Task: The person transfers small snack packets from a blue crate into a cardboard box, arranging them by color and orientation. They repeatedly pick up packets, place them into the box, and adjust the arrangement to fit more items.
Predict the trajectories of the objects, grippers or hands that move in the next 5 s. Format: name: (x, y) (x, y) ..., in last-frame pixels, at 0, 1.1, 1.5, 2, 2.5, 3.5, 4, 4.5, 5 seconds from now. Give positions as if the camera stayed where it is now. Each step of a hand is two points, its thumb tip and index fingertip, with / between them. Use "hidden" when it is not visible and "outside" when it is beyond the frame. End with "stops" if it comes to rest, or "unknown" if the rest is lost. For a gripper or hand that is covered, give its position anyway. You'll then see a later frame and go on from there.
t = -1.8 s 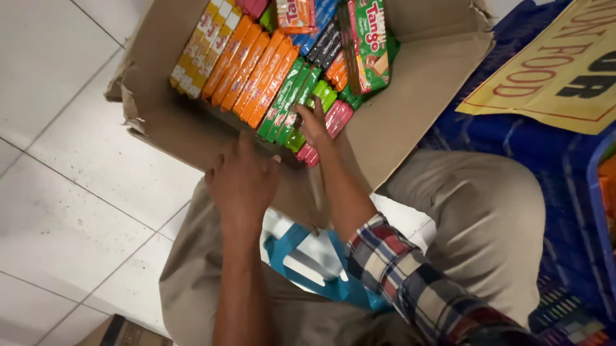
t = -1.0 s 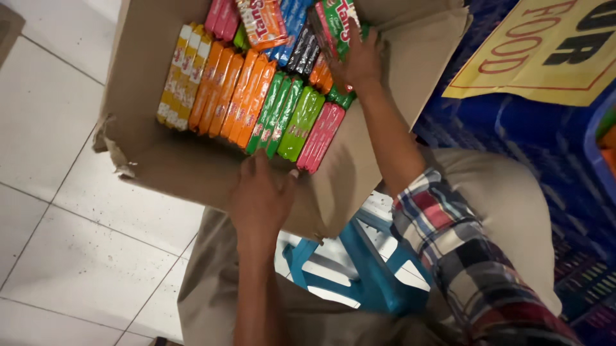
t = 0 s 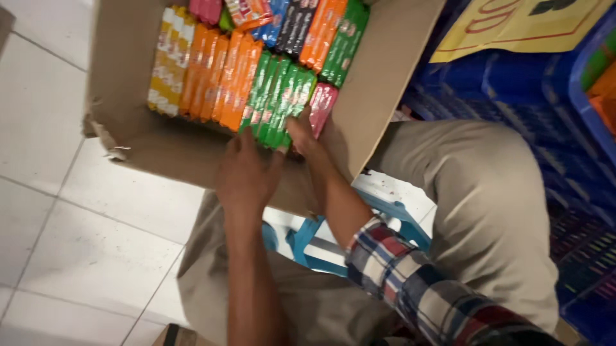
green Tango wafer pack bundle: (291, 106) (282, 119) stops
orange Tango wafer pack bundle: (248, 12) outside (324, 38) (313, 116) (322, 116) (303, 130) stops
orange Tango wafer pack bundle: hidden hidden hidden hidden hidden outside outside outside (506, 287)
left hand: (281, 151)/(248, 129) (283, 151)/(254, 131) (284, 150)/(256, 126) (309, 146)/(276, 122) (292, 154)/(275, 128) (351, 237)/(339, 227) (353, 235)/(341, 213) (353, 230)/(340, 208) (457, 332)/(422, 276)
right hand: (283, 119)/(306, 101) (231, 4)/outside (308, 61)/(359, 22) (308, 132)/(318, 115) (298, 150)/(312, 121) outside outside outside outside/(606, 284)

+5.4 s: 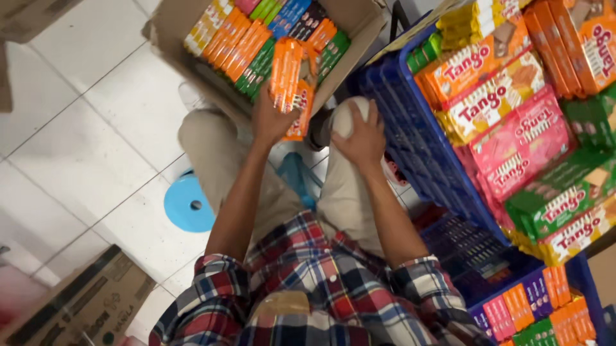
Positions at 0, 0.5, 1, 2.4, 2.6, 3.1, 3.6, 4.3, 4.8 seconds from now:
orange Tango wafer pack bundle: (293, 88) (336, 26) (335, 46) stops
green Tango wafer pack bundle: (560, 195) (560, 195) (560, 195) (578, 184) (568, 178) (548, 180) (363, 92) (322, 15) (324, 29)
left hand: (299, 107)/(272, 78) (331, 61)/(319, 33) (329, 82)/(320, 56) (360, 188)/(367, 178) (360, 190)/(368, 179) (358, 186)/(363, 176) (360, 108)/(335, 66) (319, 43)/(304, 15) (319, 65)/(309, 38)
right hand: (333, 134)/(352, 103) (329, 111)/(342, 88) (331, 107)/(345, 87) (531, 176)/(573, 181) (519, 174)/(573, 175) (525, 180)/(580, 170) (368, 124)/(394, 72) (331, 96)/(344, 79) (335, 96)/(349, 78)

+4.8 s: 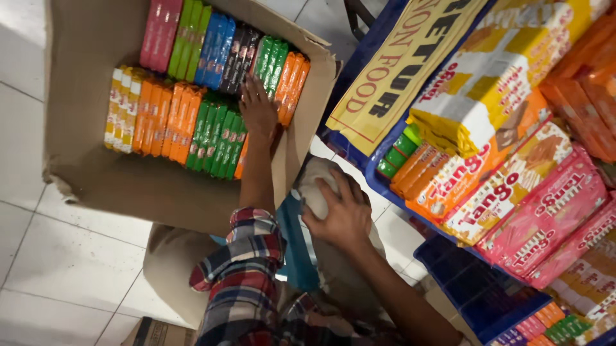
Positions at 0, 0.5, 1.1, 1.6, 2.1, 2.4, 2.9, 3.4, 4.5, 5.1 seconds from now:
yellow-white Tango wafer pack bundle: (589, 284) (589, 284) (589, 284) outside (567, 309) (417, 290) (211, 133) (228, 124) (219, 135) (219, 135)
orange Tango wafer pack bundle: (585, 86) (585, 86) (585, 86) (585, 86) (585, 86) (585, 86) hidden hidden outside outside
left hand: (279, 103)/(256, 77) (297, 174)/(300, 161) (355, 273)/(369, 260) (352, 275)/(363, 263) (384, 288)/(382, 261) (396, 327)/(389, 290) (221, 148)/(193, 141) (232, 131)/(210, 131) (367, 251)/(377, 238) (375, 252)/(384, 236)
right hand: (307, 206)/(317, 181) (310, 211)/(317, 191) (603, 306)/outside outside (555, 338)/(614, 312) outside/(467, 324) (315, 213)/(329, 183) (315, 199)/(333, 167) (598, 165)/outside (598, 131)/outside

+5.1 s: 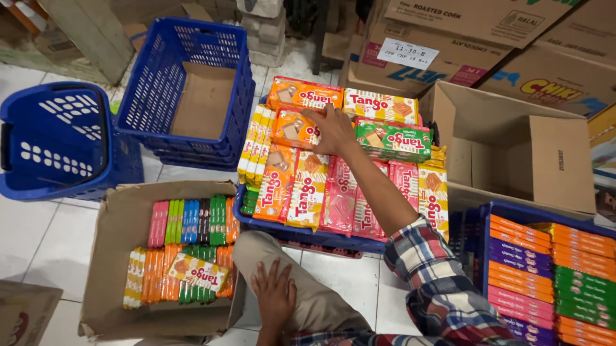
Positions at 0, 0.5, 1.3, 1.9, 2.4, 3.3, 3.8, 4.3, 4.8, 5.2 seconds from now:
orange Tango wafer pack bundle: (303, 130) (289, 136) (193, 271) (229, 243) stops
green Tango wafer pack bundle: (393, 140) (393, 140) (393, 140) (393, 140) (393, 140) (385, 132) (383, 137) (302, 185) (205, 263) (212, 243)
left hand: (292, 283)/(290, 267) (283, 272)/(276, 258) (201, 263)/(185, 277) (242, 254)/(227, 251) (245, 280)/(235, 264) (306, 272)/(302, 258) (305, 273)/(301, 259) (299, 268)/(273, 241) (216, 274)/(204, 277) (211, 245)/(202, 254)
right hand: (311, 152)/(304, 111) (300, 164)/(295, 111) (245, 271)/(242, 238) (240, 268)/(237, 234) (241, 260)/(238, 239) (377, 149)/(386, 111) (384, 158)/(378, 115) (303, 213)/(303, 154) (227, 264)/(228, 240) (227, 268)/(227, 239)

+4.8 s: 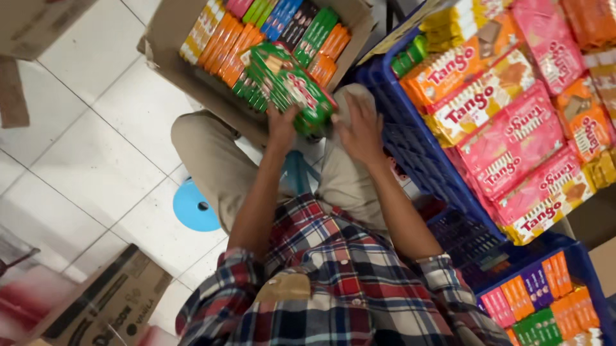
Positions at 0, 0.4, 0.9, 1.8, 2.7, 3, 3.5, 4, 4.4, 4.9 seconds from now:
green Tango wafer pack bundle: (289, 86) (287, 63) (283, 57) (272, 36) stops
orange Tango wafer pack bundle: (592, 24) (592, 24) (592, 24) (592, 24) outside outside (392, 90) (259, 88) (250, 79) (249, 79)
left hand: (294, 107)/(278, 98) (292, 69)/(274, 69) (301, 87)/(297, 76) (383, 151)/(382, 134) (385, 146)/(379, 127) (392, 145)/(385, 125) (347, 123)/(333, 89) (271, 93)/(243, 91) (256, 82)/(235, 81) (256, 94)/(233, 90)
right hand: (333, 116)/(346, 92) (319, 116)/(340, 88) (314, 113)/(337, 88) (549, 74)/(561, 58) outside outside (384, 124)/(421, 52) (324, 121)/(337, 88) (328, 114)/(343, 83) (330, 111)/(344, 82)

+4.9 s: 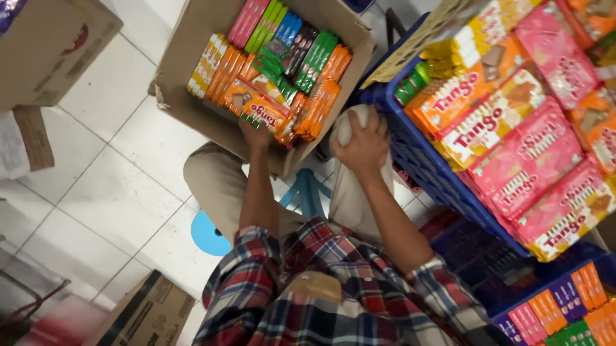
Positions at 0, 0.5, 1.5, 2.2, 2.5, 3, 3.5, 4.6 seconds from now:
yellow-white Tango wafer pack bundle: outside outside outside (549, 163) (330, 154) (219, 100) (218, 110) (231, 145)
left hand: (264, 120)/(241, 117) (353, 166)/(364, 147) (402, 175)/(404, 162) (389, 182)/(385, 155) (343, 171)/(315, 151) (242, 98)/(213, 104) (240, 118)/(214, 115) (340, 202)/(343, 191)
right hand: (338, 139)/(350, 112) (376, 151)/(372, 151) outside (509, 190)/(600, 123) (342, 198)/(359, 144) (329, 156)/(345, 119) (327, 150)/(342, 115) (401, 118)/(430, 96)

